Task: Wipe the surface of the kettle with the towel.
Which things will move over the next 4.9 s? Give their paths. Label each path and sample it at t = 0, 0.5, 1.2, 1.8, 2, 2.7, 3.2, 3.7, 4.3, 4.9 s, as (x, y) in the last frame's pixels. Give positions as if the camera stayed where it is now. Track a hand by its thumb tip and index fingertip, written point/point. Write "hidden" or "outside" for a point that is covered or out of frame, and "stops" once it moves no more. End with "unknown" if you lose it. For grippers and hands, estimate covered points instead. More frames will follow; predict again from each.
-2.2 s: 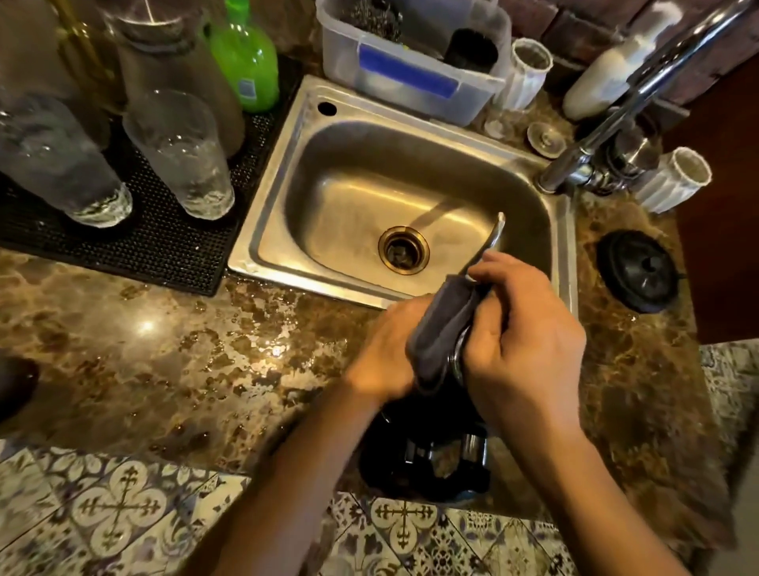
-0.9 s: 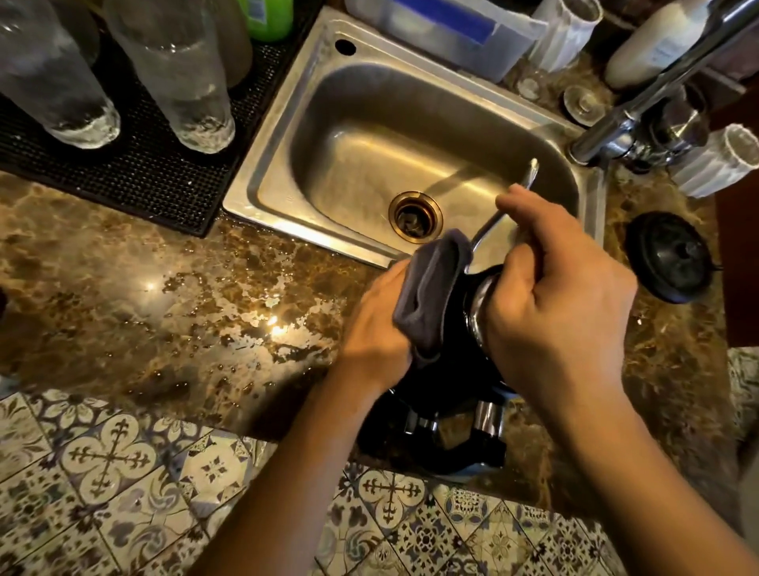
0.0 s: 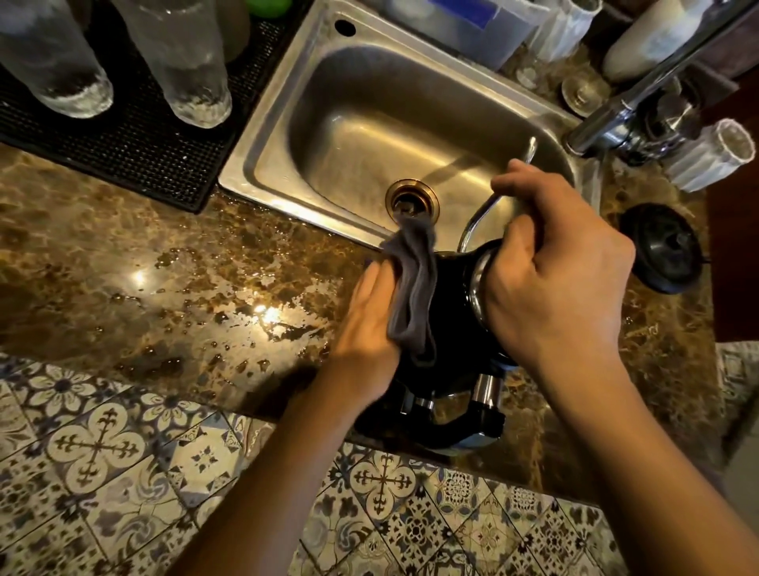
black gooseneck kettle: (453, 327) (447, 339) (478, 334) (453, 329) (447, 325) (434, 315) (460, 331) stops
dark gray towel: (412, 285) (464, 259) (445, 293) (406, 285) (407, 321) (440, 169) (603, 85) outside outside outside
left hand: (414, 311)/(423, 275) (467, 258)/(468, 279) (481, 352)/(482, 351) (391, 306)/(394, 313) (427, 397)/(398, 395) (405, 151)/(456, 159) outside/(631, 23) outside outside (707, 398)/(709, 385)
right hand: (529, 217)/(499, 176) (528, 207)/(501, 172) (530, 207)/(508, 175) (525, 215)/(520, 159) (526, 214)/(520, 162) (508, 214)/(511, 169) outside/(630, 59) outside outside outside

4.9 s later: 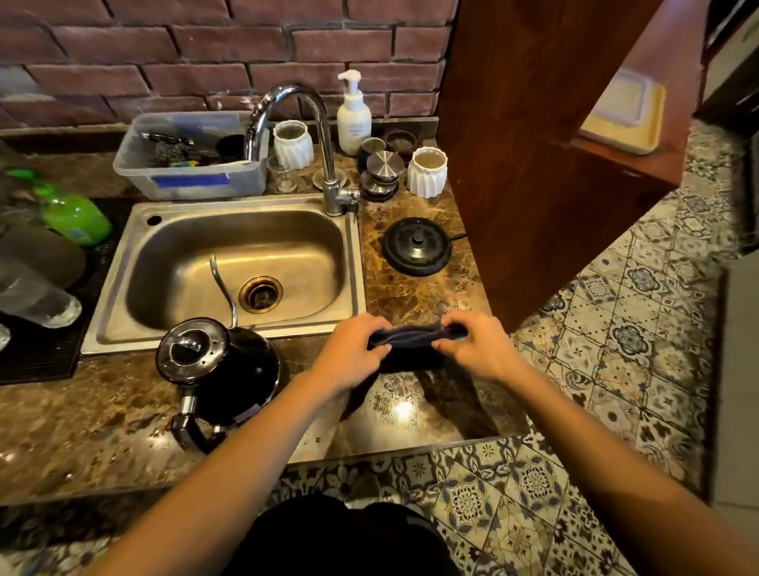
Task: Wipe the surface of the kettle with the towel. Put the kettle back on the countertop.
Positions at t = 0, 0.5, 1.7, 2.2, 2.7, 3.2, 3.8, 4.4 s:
black gooseneck kettle: (218, 371) (218, 371) (218, 371) (212, 369) (229, 370) (296, 343) (391, 302) (426, 257)
dark gray towel: (412, 347) (411, 384) (409, 392) stops
left hand: (390, 344)/(393, 335) (388, 423)/(397, 410) (111, 380)/(122, 369) (147, 377)/(176, 388) (153, 376)/(188, 389) (223, 362)/(257, 368) (322, 325)/(348, 332) (363, 278)/(382, 284)
right hand: (435, 344)/(444, 339) (443, 426)/(438, 416) (209, 419)/(215, 408) (150, 408)/(154, 403) (183, 415)/(177, 428) (274, 385)/(263, 388) (398, 337)/(380, 340) (437, 274)/(419, 278)

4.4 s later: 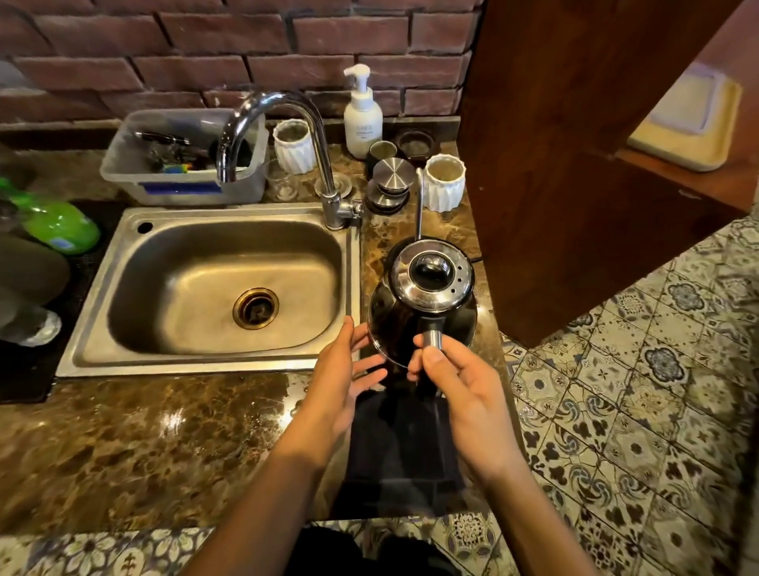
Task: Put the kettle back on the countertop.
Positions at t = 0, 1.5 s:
black gooseneck kettle: (425, 303) (431, 239)
left hand: (351, 321)/(374, 326) (385, 245)/(400, 258)
right hand: (427, 348)/(406, 348) (437, 250)/(421, 253)

